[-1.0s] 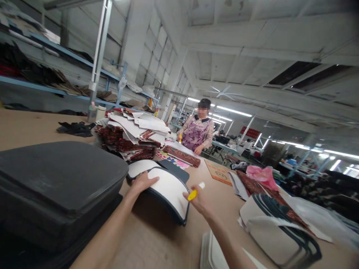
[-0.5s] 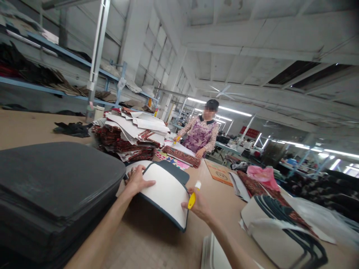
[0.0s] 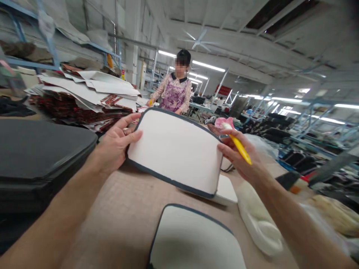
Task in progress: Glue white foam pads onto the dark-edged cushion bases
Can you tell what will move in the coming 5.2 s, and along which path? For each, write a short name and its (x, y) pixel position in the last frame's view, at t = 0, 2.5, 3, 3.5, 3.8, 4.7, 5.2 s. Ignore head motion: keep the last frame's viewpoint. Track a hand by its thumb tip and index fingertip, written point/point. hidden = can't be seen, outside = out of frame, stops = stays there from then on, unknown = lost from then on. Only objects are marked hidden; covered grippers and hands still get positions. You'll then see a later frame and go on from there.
yellow-handled glue brush: (238, 146) outside outside (323, 223) (223, 158) (219, 163) (251, 177)
dark-edged white cushion base: (176, 152) (195, 233) stops
right hand: (218, 146)/(220, 135) (306, 259)/(297, 250) (311, 266)/(298, 262) (292, 206)/(284, 206) (214, 155)/(214, 161) (212, 162)/(212, 166) (241, 174)/(242, 178)

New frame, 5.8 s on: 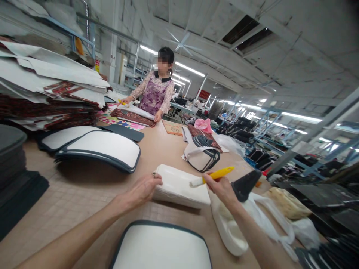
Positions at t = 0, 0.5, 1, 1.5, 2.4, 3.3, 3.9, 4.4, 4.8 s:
yellow-handled glue brush: (213, 176) (237, 191) (172, 232) (249, 256) outside (208, 192) (203, 187) (264, 221) outside
white foam pad: (181, 184) (181, 184) (181, 184) (181, 184) (181, 184) (181, 183) (182, 177) (191, 214) outside
left hand: (153, 187)/(162, 189) (152, 211)/(164, 213) outside outside (146, 224)/(156, 213) (162, 188)/(162, 189) (161, 169)/(164, 169) (148, 188)/(154, 159) (127, 266)/(138, 247)
right hand: (204, 174)/(203, 178) (222, 190)/(219, 191) (154, 234)/(157, 240) (226, 253)/(227, 253) (260, 265)/(254, 260) (200, 199)/(197, 190) (200, 189)/(194, 180) (234, 217)/(236, 190) (235, 266)/(236, 241)

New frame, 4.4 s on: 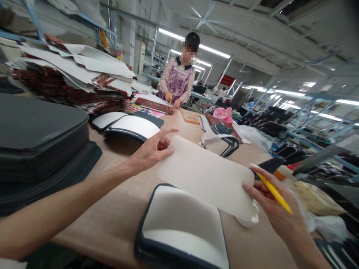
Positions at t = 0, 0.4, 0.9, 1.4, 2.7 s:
yellow-handled glue brush: (272, 190) (258, 227) (254, 227) (250, 227) (240, 233)
white foam pad: (206, 178) (200, 229) (194, 228) (195, 230) (183, 218)
left hand: (175, 152)/(178, 134) (159, 202)/(165, 195) (153, 213)/(163, 199) (150, 217)/(163, 200) (153, 203)/(159, 192)
right hand: (244, 184)/(249, 168) (240, 218)/(243, 207) unknown

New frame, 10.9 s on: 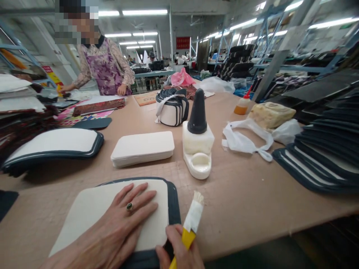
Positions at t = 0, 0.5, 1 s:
white foam pad: (115, 220) (115, 219) (108, 224)
left hand: (135, 224)/(159, 205) (135, 225)/(159, 202) (96, 213)/(110, 192)

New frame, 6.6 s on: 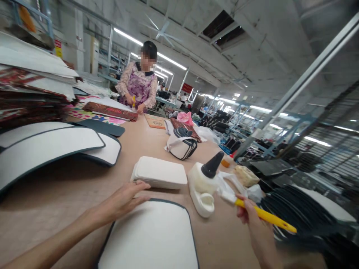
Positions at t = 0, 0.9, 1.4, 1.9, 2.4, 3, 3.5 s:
yellow-handled glue brush: (259, 213) (235, 207) (235, 221) (216, 171) (162, 150) (168, 154) (188, 156)
left hand: (149, 197)/(153, 189) (153, 216)/(153, 202) (147, 204)/(152, 191) (143, 180)/(148, 181) (143, 182)/(148, 182) (137, 176)/(139, 179) (137, 176)/(139, 178)
right hand: (244, 199)/(236, 195) (225, 200)/(224, 208) (225, 216)/(220, 217) (207, 169)/(204, 170) (155, 150)/(157, 153) (161, 154)/(162, 157) (180, 157)/(182, 161)

